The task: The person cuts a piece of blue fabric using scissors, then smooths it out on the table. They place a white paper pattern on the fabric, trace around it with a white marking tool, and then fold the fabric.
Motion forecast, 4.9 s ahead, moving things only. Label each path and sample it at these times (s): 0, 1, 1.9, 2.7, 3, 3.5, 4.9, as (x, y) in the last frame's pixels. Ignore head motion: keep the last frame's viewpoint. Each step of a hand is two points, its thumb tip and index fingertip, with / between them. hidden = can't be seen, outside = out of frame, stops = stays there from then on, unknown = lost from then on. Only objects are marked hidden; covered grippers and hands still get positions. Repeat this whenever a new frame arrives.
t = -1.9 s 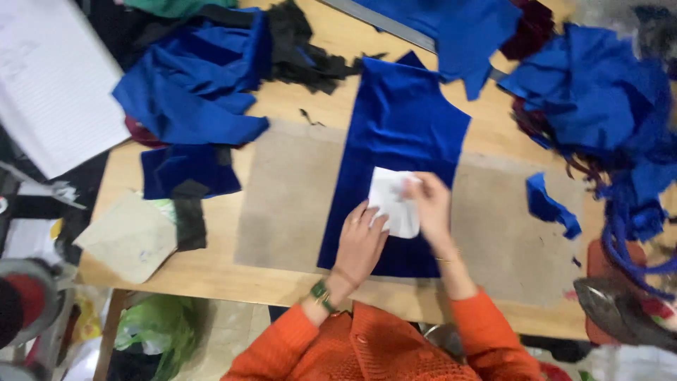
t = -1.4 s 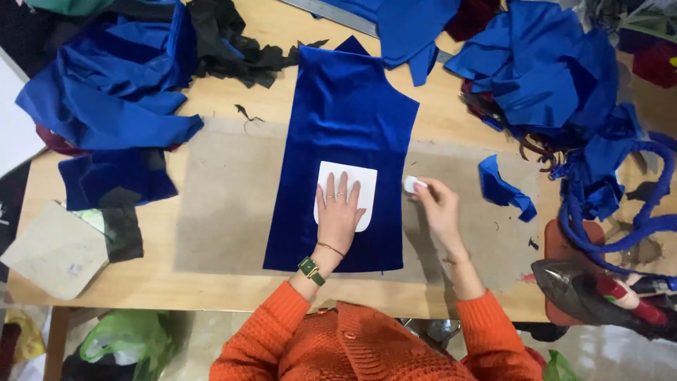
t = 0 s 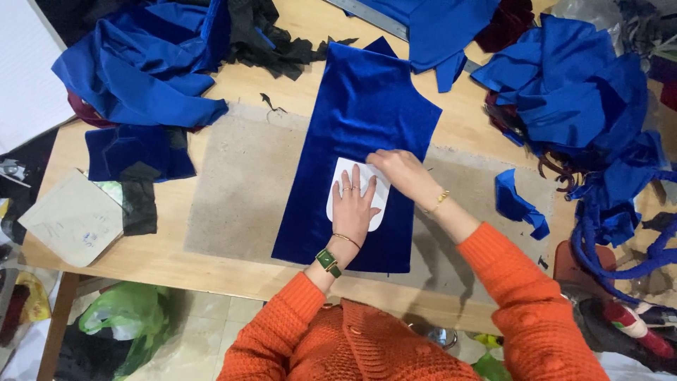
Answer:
white tailor's chalk: hidden (380, 167) (398, 180) (381, 238) (353, 237) (330, 226) hidden
left hand: (378, 210)/(373, 179) (377, 209)/(380, 180) (371, 214)/(380, 185) (370, 216)/(382, 183) (357, 217)/(382, 183) (356, 221)/(382, 183) (371, 218)/(377, 204)
right hand: (375, 164)/(369, 164) (382, 165)/(379, 166) (401, 177)/(403, 173) (380, 241)/(382, 233) (354, 238)/(356, 238) (334, 231)/(335, 233) (319, 212)/(322, 210)

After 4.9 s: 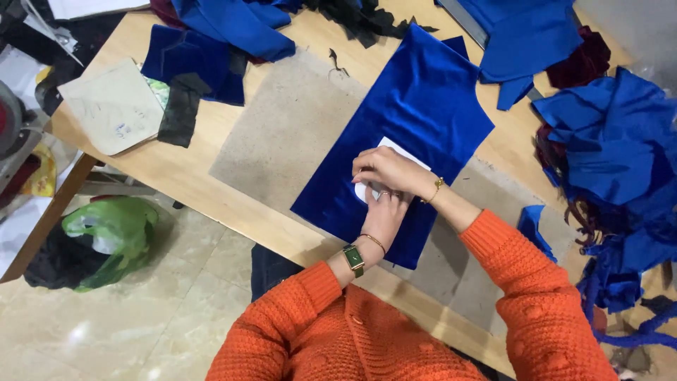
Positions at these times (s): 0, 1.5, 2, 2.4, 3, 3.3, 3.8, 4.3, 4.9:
white tailor's chalk: hidden hidden hidden (441, 217) (456, 229) stops
white paper pocket pattern: (389, 173) (386, 183) (386, 182) (388, 180) (390, 180) (393, 177) (278, 78) stops
left hand: (395, 205)/(406, 194) (372, 196)/(403, 188) (372, 196)/(404, 188) (375, 193)/(400, 172) (375, 185)/(359, 153) (375, 167)/(362, 157) (252, 87)/(227, 64) (310, 204)/(293, 198) (301, 204)/(290, 190)
right hand: (353, 179)/(356, 179) (352, 188)/(359, 182) (364, 216)/(356, 204) (442, 221)/(446, 209) (419, 214)/(424, 198) (424, 208)/(427, 192) (446, 237)/(456, 226) (410, 254)/(423, 245) (420, 251)/(434, 249)

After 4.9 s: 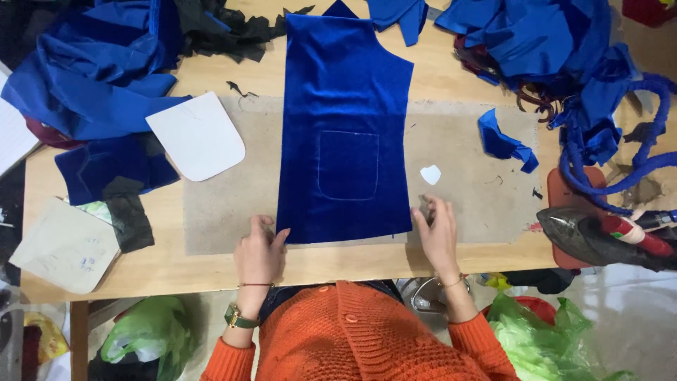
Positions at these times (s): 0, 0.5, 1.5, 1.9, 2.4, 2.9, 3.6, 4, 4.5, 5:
blue velvet garment panel: (346, 129) (346, 132) (340, 149) stops
crumpled blue fabric: (97, 74) (97, 74) (97, 74) (97, 74) (97, 74) (97, 74) (97, 69) (109, 66) outside (167, 68)
left hand: (287, 232)/(269, 226) (288, 230)/(281, 242) (248, 214)/(239, 230) (156, 161)/(150, 163) (197, 174)/(190, 173) (181, 216)/(178, 216) (50, 90)/(40, 102) (43, 74)/(31, 101) outside outside
right hand: (411, 212)/(422, 202) (403, 208)/(407, 209) (415, 216)/(417, 209) (413, 204)/(416, 193) (414, 210)/(418, 198) (388, 194)/(390, 181) (380, 194)/(381, 182) (379, 195)/(381, 183) (368, 189)/(368, 175) (289, 74)/outside

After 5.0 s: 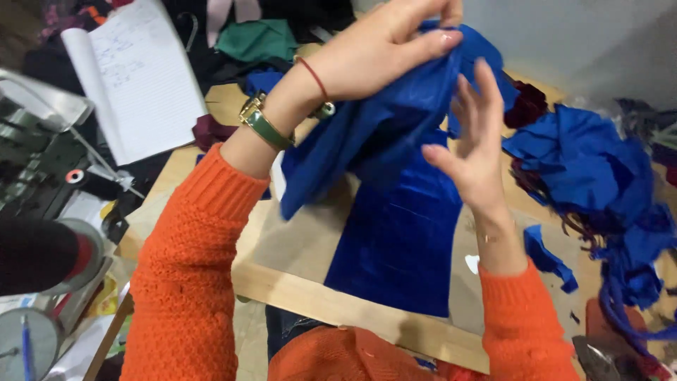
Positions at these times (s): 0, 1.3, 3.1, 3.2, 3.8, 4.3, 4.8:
blue garment panel with folded facing: (370, 132) (408, 86) (216, 17) (228, 28) (435, 74) (485, 159) (469, 194)
crumpled blue fabric: (370, 122) (409, 76) hidden hidden (287, 75) stops
right hand: (427, 144)/(482, 69) (519, 104)/(528, 102) outside outside (381, 189)/(448, 109) (629, 188)/(668, 172) (607, 95)/(592, 106)

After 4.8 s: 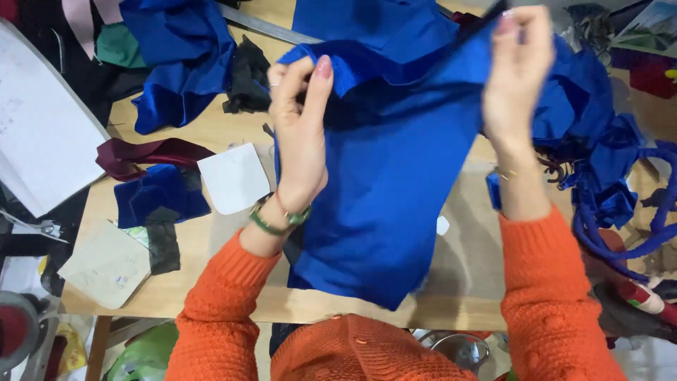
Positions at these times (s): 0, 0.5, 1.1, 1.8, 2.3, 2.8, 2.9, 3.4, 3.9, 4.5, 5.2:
blue garment panel with folded facing: (381, 169) (368, 192) (365, 192) (374, 192) (375, 194) (376, 192) (376, 193) (370, 194) (370, 198) (369, 197) (361, 196)
left hand: (326, 66)/(324, 91) (333, 114)/(324, 109) (304, 230)/(294, 230) (344, 245)/(341, 231) (350, 258)/(332, 245) (346, 259)/(326, 264) (345, 260)/(328, 264) (318, 262)/(316, 263) (315, 264)/(311, 264) (319, 267)/(317, 269) (299, 268)/(296, 271)
right hand: (509, 17)/(500, 34) (412, 79)/(411, 83) (352, 141)/(348, 127) (355, 190)/(347, 186) (335, 141)/(330, 130) (355, 126)/(355, 123) (369, 135)/(372, 131) (340, 133)/(328, 134) (356, 124)/(340, 121) (347, 131)/(345, 130) (321, 129)/(320, 130)

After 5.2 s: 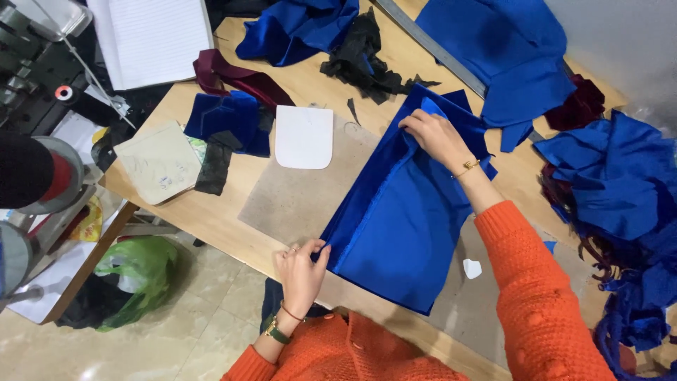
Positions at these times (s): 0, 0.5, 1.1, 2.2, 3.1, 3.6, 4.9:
left hand: (328, 247)/(324, 247) (330, 248)/(326, 249) (324, 246)/(319, 237) (399, 133)/(399, 119) (309, 239)/(306, 241) (330, 249)/(319, 249) (331, 238)/(324, 226)
right hand: (406, 127)/(404, 128) (401, 124)/(401, 125) (434, 144)/(431, 128) (497, 187)/(498, 188) (442, 305)/(436, 303) (432, 292)/(433, 292) (432, 294)/(435, 289)

